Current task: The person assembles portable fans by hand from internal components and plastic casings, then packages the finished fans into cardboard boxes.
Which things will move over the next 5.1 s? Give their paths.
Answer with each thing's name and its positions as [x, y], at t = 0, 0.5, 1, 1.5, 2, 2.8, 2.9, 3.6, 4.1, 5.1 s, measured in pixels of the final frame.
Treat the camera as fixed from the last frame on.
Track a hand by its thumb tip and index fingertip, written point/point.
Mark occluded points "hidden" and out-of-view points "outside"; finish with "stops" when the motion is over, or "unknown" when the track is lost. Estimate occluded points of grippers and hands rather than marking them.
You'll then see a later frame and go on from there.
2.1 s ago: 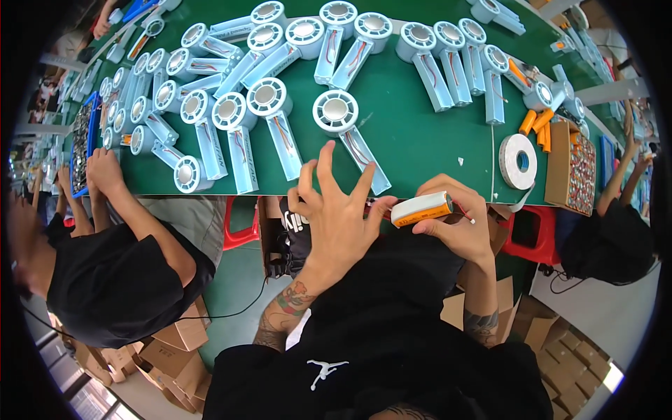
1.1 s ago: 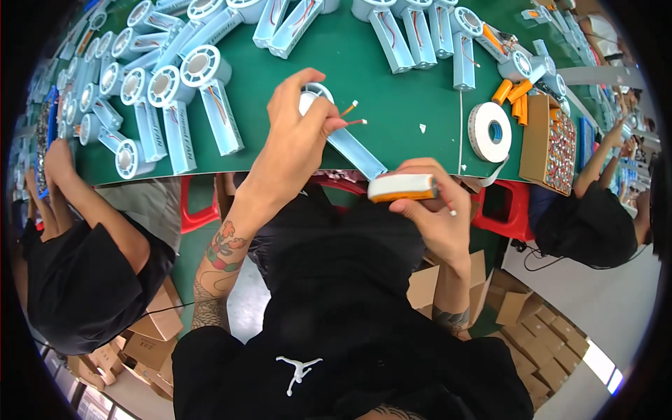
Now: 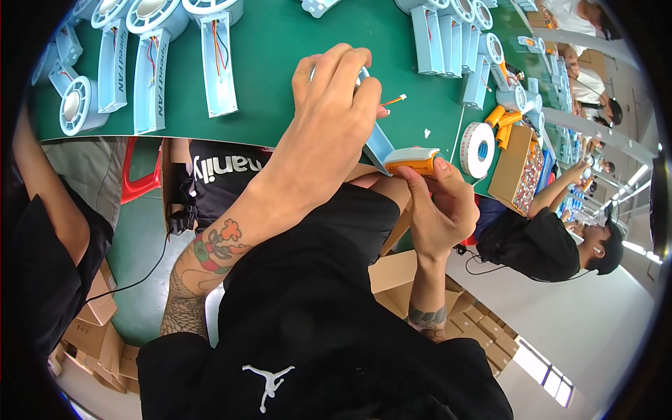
light blue fan casing with wires: [375, 136] [372, 131] [368, 125] [367, 119] [359, 115] [480, 97] [478, 95] [467, 56] outside outside
orange battery with foam tape: [412, 161] [406, 157] [381, 142] [374, 142] [367, 141] [457, 121] [458, 118] [452, 74] hidden hidden
right hand: [405, 173]/[430, 163] [401, 170]/[418, 158] [385, 150]/[374, 130] [379, 154]/[366, 131] [389, 150]/[380, 123] [442, 141]/[433, 117] [442, 140]/[435, 115] [436, 110]/[440, 84] outside outside

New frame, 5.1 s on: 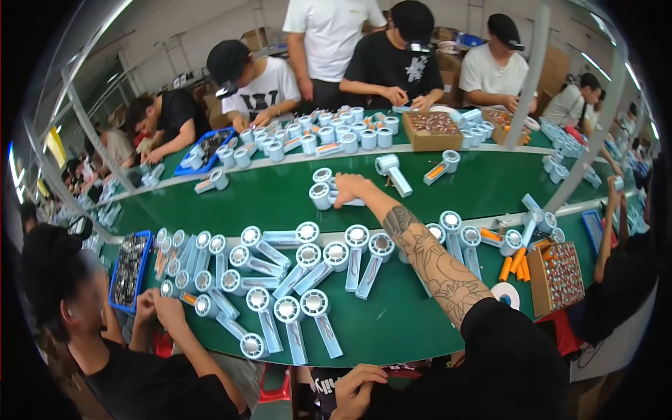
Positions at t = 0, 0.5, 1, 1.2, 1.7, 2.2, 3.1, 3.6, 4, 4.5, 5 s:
pair of light blue fan casings: [331, 189] [404, 300] [384, 307] stops
white foam tape roll: [505, 296] [505, 296] [505, 296] [505, 296] [465, 310] [448, 343] [438, 328] [439, 325] [438, 331] [452, 338] [454, 331]
orange battery with lead wire: [518, 259] [518, 259] [518, 259] [518, 259] [518, 259] [516, 251] [470, 342] [468, 331] [465, 324] [484, 316] [495, 326]
left hand: [379, 392]/[381, 367] [375, 405]/[384, 411] [426, 412]/[435, 417] [485, 338]/[499, 327] [466, 333]/[461, 318] [459, 358]/[451, 340] [445, 355]/[439, 339] [447, 348]/[443, 330] [445, 357]/[440, 338] [462, 360]/[453, 346] [466, 354]/[454, 339]
right hand: [338, 207]/[340, 183] [395, 322]/[417, 303] [411, 324]/[430, 306] [504, 320]/[518, 312] [488, 374]/[490, 369] [514, 250]/[520, 254] [468, 340]/[472, 330] [463, 328]/[470, 325] [462, 318]/[468, 315] [478, 322]/[485, 311] [491, 330]/[493, 324]

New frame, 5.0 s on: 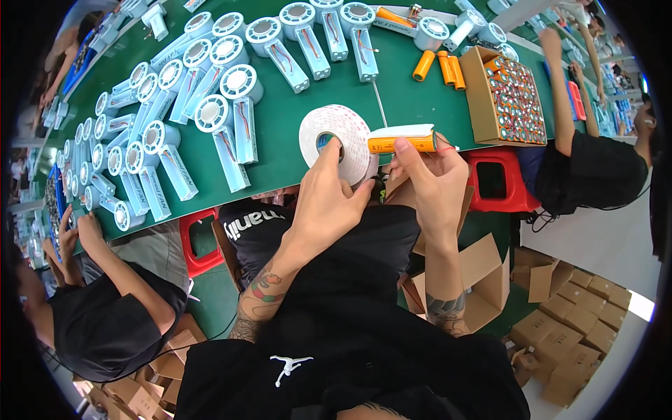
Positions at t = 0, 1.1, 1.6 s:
white foam tape roll: [337, 144] [403, 124] [364, 107]
orange battery with lead wire: [402, 140] [537, 123] [331, 211]
left hand: [366, 184]/[345, 158] [430, 152]/[413, 143] [250, 184]/[251, 177]
right hand: [396, 145]/[401, 137] [538, 111]/[534, 105] [349, 248]/[357, 203]

